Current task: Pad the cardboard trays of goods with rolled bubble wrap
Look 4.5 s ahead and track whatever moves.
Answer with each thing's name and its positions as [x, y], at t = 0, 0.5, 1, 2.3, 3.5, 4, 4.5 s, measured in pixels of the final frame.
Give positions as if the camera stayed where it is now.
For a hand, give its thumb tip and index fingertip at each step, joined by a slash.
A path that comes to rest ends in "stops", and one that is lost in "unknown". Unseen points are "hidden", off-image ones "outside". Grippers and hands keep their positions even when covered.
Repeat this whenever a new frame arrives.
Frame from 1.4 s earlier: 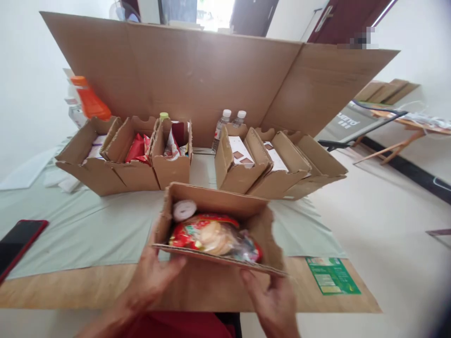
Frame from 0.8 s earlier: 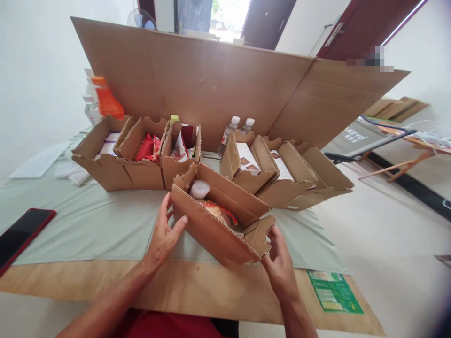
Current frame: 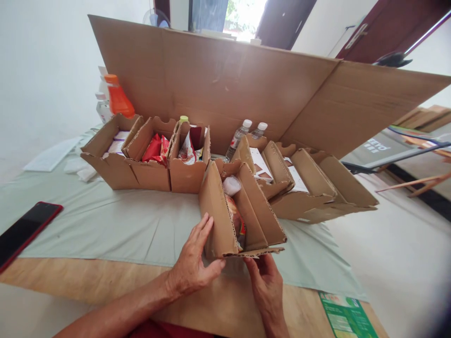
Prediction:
cardboard tray with cracker bag: [236, 211] [232, 189] [224, 158] stops
cardboard tray with white and maroon pouch: [190, 157] [190, 157] [190, 157] [196, 222] [252, 212] stops
bubble wrap strip: hidden hidden hidden hidden [78, 159] [72, 158] [44, 174]
left hand: [218, 260]/[212, 218] [212, 224]/[209, 200] [211, 203]/[208, 204] [137, 240]/[139, 227] [196, 262]/[206, 235] [72, 164]/[72, 151] [46, 180]/[53, 180]
right hand: [246, 253]/[247, 249] [236, 224]/[237, 225] [233, 225]/[230, 223] [226, 265]/[221, 263] [255, 263]/[271, 250] [196, 266]/[194, 252] [195, 265]/[192, 255]

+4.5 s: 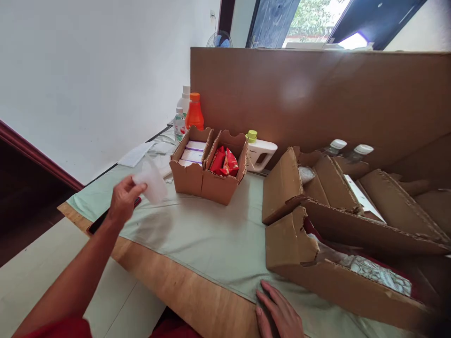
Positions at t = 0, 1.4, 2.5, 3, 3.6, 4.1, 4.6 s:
bubble wrap strip: [151, 180] outside outside outside [261, 306] [253, 272] [251, 278]
left hand: [145, 182]/[146, 182] [220, 271]/[230, 278] [228, 281]/[233, 261] [213, 258]/[217, 258] outside/[240, 327] [225, 284]/[228, 255] [226, 316]/[235, 308]
right hand: [257, 309]/[253, 294] outside outside outside outside outside/[256, 319] [257, 326]/[242, 314]

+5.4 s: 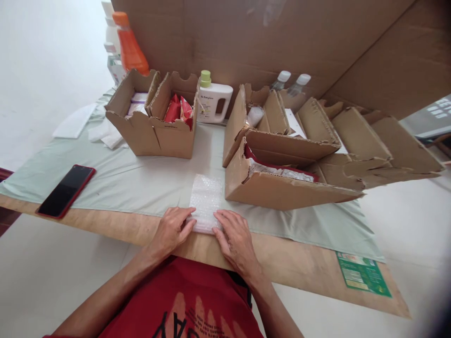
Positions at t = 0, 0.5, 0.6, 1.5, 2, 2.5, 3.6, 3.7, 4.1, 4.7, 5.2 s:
cardboard tray with white and maroon pouch: [285, 178] [285, 178] [285, 178] [285, 178] [285, 178] [299, 177] [296, 174] [297, 175] [302, 173] [287, 182] [297, 187]
bubble wrap strip: [206, 207] [204, 213] [205, 214] [198, 222] [234, 248] [398, 145] [270, 168] [268, 167] [268, 166] stops
left hand: [193, 217]/[196, 211] [192, 222]/[196, 211] [193, 215]/[196, 205] [192, 225]/[186, 203] [225, 256]/[241, 216] [286, 182]/[284, 173] [273, 181]/[280, 173] [274, 181]/[281, 174] [269, 181]/[285, 166] [273, 201]/[250, 162] [271, 217]/[246, 158]
right hand: [217, 228]/[212, 217] [215, 235]/[211, 223] [213, 234]/[213, 218] [208, 230]/[205, 219] [238, 250]/[238, 248] [434, 158]/[414, 153] [291, 166]/[285, 169] [288, 168]/[287, 173] [334, 155]/[327, 154] [309, 207]/[303, 197] [316, 221]/[309, 207]

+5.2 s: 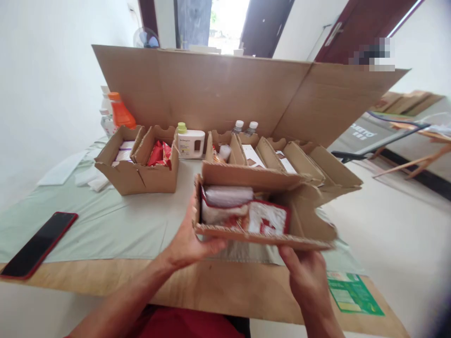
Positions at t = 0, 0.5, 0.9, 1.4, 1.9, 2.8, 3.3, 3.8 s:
cardboard tray with white and maroon pouch: [254, 210] [192, 215] [175, 212] [172, 206] [186, 186] [191, 160] stops
cardboard tray with red snack bags: [159, 160] [159, 160] [159, 160] [159, 160] [159, 160] [159, 160] [158, 160] [201, 255]
bubble wrap strip: [228, 195] [175, 207] [164, 213] [164, 211] [179, 192] [186, 157] stops
left hand: [227, 241]/[209, 192] [171, 240]/[163, 226] [162, 266]/[139, 238] [163, 273]/[145, 243] [187, 252]/[177, 222] [196, 202]/[187, 182] [146, 254]/[148, 238] [150, 254]/[140, 231]
right hand: [272, 238]/[270, 226] [223, 226]/[223, 208] [211, 196]/[218, 184] [204, 193]/[207, 181] [216, 194]/[204, 192] [202, 200]/[200, 198] [164, 176]/[157, 173] [264, 267]/[265, 243]

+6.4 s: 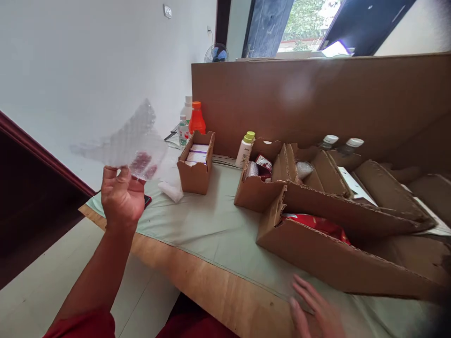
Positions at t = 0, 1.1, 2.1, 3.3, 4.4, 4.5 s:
bubble wrap strip: [127, 148] [289, 307] [301, 312] [254, 291] [235, 258] [236, 258]
left hand: [134, 166]/[124, 168] [235, 292]/[225, 291] [238, 287]/[246, 267] [221, 304]/[247, 290] [223, 296]/[231, 287] [222, 286]/[228, 275]

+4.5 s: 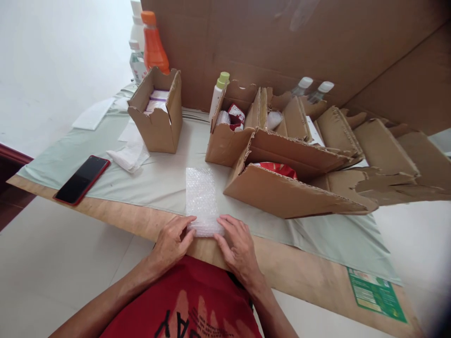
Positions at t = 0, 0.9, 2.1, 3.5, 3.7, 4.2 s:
cardboard tray with red snack bags: [287, 180] [287, 180] [287, 180] [310, 174] [316, 172] [293, 183]
bubble wrap strip: [204, 205] [202, 204] [214, 243] hidden [312, 189] [312, 189]
left hand: [191, 229]/[197, 220] [193, 220]/[196, 209] [210, 246]/[218, 220] [259, 178]/[280, 172] [254, 180]/[276, 161] [259, 192]/[243, 162]
right hand: [218, 233]/[215, 223] [215, 228]/[208, 220] [224, 245]/[231, 217] [308, 185]/[304, 189] [370, 179]/[360, 186] [315, 216]/[308, 218]

